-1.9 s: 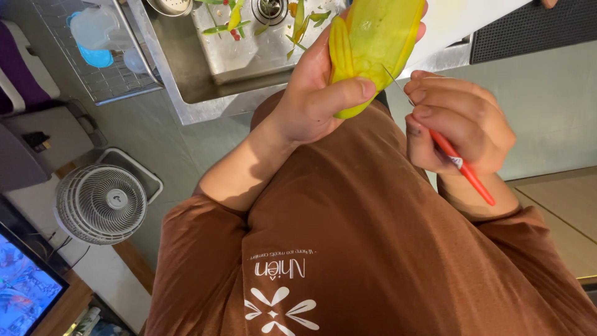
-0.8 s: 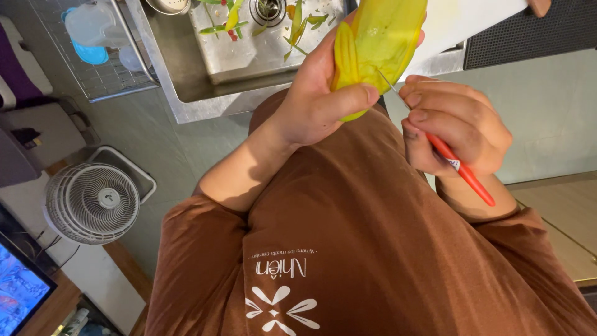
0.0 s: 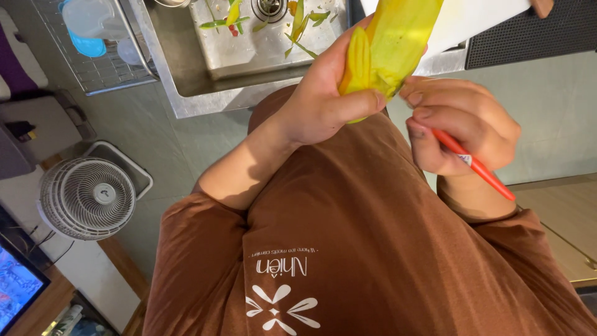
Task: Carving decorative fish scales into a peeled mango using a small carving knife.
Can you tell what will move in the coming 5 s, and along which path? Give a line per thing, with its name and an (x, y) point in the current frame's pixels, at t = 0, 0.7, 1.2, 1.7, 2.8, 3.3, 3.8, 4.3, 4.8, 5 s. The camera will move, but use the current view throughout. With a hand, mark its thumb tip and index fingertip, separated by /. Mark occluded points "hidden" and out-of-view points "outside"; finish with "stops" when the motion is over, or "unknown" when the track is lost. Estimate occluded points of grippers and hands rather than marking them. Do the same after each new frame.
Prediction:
peeled carved yellow-green mango: (394, 45) (402, 86) (402, 88) (402, 88) (412, 63) (414, 58) (413, 57) (414, 59) (404, 57) (380, 58)
red-handled carving knife: (446, 141) (513, 89) (505, 88) (500, 91) (534, 89) (493, 99) (494, 99) (489, 88) (514, 69) (526, 65)
left hand: (378, 97)/(387, 25) (376, 129)/(417, 69) (375, 131)/(421, 72) (377, 132)/(419, 76) (373, 124)/(411, 47) (374, 126)/(417, 41) (378, 124)/(416, 38) (378, 124)/(412, 39) (376, 117)/(405, 36) (359, 103)/(386, 31)
right hand: (411, 111)/(421, 113) (457, 105)/(466, 89) (445, 103)/(455, 92) (444, 106)/(453, 94) (495, 102)/(498, 84) (469, 91)/(461, 93) (468, 91)/(458, 93) (453, 82)/(446, 89) (493, 71)/(476, 64) (509, 44)/(510, 40)

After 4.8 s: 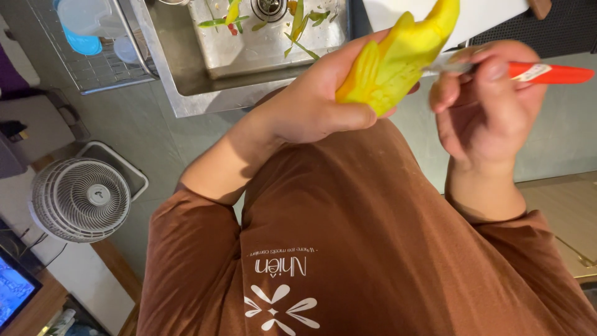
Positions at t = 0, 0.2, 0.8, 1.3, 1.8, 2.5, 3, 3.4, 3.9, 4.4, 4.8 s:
peeled carved yellow-green mango: (401, 58) (377, 58) (332, 54) (313, 56) (306, 63) (309, 47) (311, 38) (311, 16) outside (369, 41) (350, 64)
red-handled carving knife: (508, 71) (519, 67) (397, 97) (386, 6) outside outside outside outside outside (577, 1) (458, 36)
left hand: (373, 116)/(402, 37) (357, 102)/(384, 32) (323, 93)/(337, 43) (314, 100)/(319, 41) (310, 110)/(313, 53) (298, 105)/(310, 29) (281, 89)/(322, 23) (277, 50)/outside (328, 32)/outside (331, 101)/(373, 12) (326, 121)/(376, 51)
right hand: (488, 72)/(471, 65) (503, 46)/(504, 43) (362, 71)/(367, 69) (360, 11)/(358, 10) outside outside outside outside outside (494, 19)/outside (396, 71)/(386, 55)

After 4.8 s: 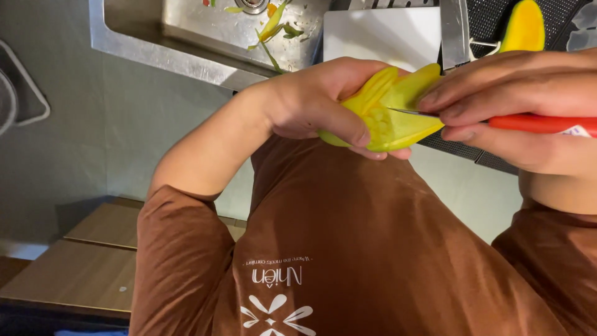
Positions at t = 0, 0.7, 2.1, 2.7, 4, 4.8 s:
peeled carved yellow-green mango: (403, 103) (401, 102) (402, 99) (407, 94) (414, 68) (410, 74)
red-handled carving knife: (518, 122) (512, 117) (489, 135) (491, 134) (494, 136) (485, 166)
left hand: (366, 143)/(422, 100) (369, 145)/(422, 101) (379, 146)/(423, 94) (382, 140)/(422, 83) (388, 121)/(406, 52) (390, 135)/(397, 57)
right hand: (446, 126)/(454, 111) (447, 133)/(452, 115) (432, 144)/(424, 125) (431, 132)/(430, 114) (439, 106)/(440, 97) (437, 130)/(446, 122)

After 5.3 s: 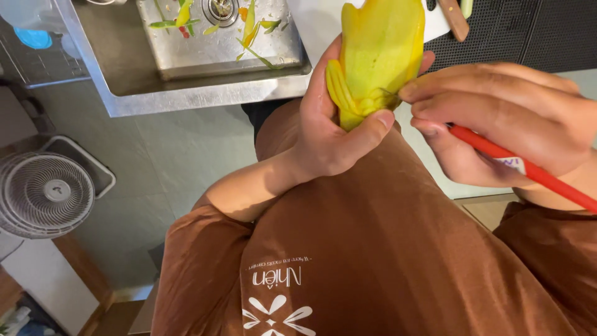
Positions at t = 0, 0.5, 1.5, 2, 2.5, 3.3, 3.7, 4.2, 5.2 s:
peeled carved yellow-green mango: (379, 51) (373, 51) (367, 49) (372, 32) (380, 48) (373, 54) (376, 55) (376, 53) (373, 40)
red-handled carving knife: (482, 145) (488, 154) (488, 147) (519, 118) (501, 83) (495, 72) (476, 83) stops
left hand: (383, 113)/(372, 21) (388, 106)/(354, 20) (396, 100)/(341, 19) (383, 89)/outside (354, 115)/(366, 24) (350, 121)/(365, 28) (355, 120)/(368, 32) (353, 125)/(369, 37) (355, 110)/(355, 25)
right hand: (420, 115)/(424, 103) (417, 116)/(430, 108) (419, 106)/(434, 100) (450, 92)/(460, 78) (438, 105)/(435, 92) (457, 95)/(421, 92) (433, 114)/(405, 105) (411, 111)/(409, 102) (410, 94)/(406, 76)

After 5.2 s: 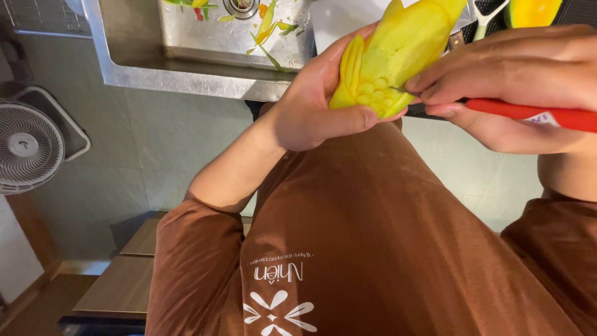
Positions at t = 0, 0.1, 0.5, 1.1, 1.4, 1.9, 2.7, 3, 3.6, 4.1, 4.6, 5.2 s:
peeled carved yellow-green mango: (401, 51) (404, 52) (404, 50) (399, 46) (398, 43) (394, 44) (383, 38) (382, 36) (401, 43) (403, 54) stops
red-handled carving knife: (499, 108) (504, 109) (509, 118) (507, 127) (510, 127) (505, 139) (501, 152) (496, 151) (571, 129) (539, 112) (532, 114) (514, 123)
left hand: (372, 116)/(385, 33) (372, 120)/(388, 39) (376, 121)/(395, 29) (377, 119)/(383, 28) (379, 115)/(383, 26) (384, 112)/(384, 14) (392, 99)/(380, 7) (393, 95)/(371, 3) (381, 77)/(395, 15) (376, 87)/(398, 36) (377, 90)/(402, 42) (372, 86)/(393, 36)
right hand: (431, 110)/(433, 91) (438, 108)/(439, 91) (429, 115)/(440, 97) (439, 116)/(439, 103) (444, 105)/(453, 96) (438, 102)/(452, 95) (438, 100)/(454, 102) (440, 98)/(451, 101) (487, 108)/(503, 101) (468, 115)/(475, 106) (464, 121)/(473, 104) (440, 105)/(453, 97)

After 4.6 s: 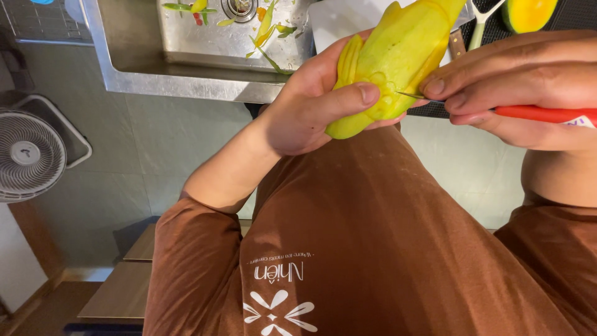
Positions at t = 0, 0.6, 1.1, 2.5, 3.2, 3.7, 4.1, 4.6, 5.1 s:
peeled carved yellow-green mango: (397, 58) (395, 54) (395, 57) (417, 64) (355, 50) (354, 60) stops
red-handled carving knife: (522, 112) (505, 121) (510, 120) hidden (490, 94) (429, 131) (425, 132) stops
left hand: (371, 92)/(394, 44) (366, 88)/(386, 39) (366, 95)/(386, 45) (386, 126)/(403, 82) (334, 21)/(366, 2) (374, 93)/(355, 24) stops
right hand: (457, 120)/(465, 104) (433, 105)/(445, 97) (435, 103)/(451, 94) unknown

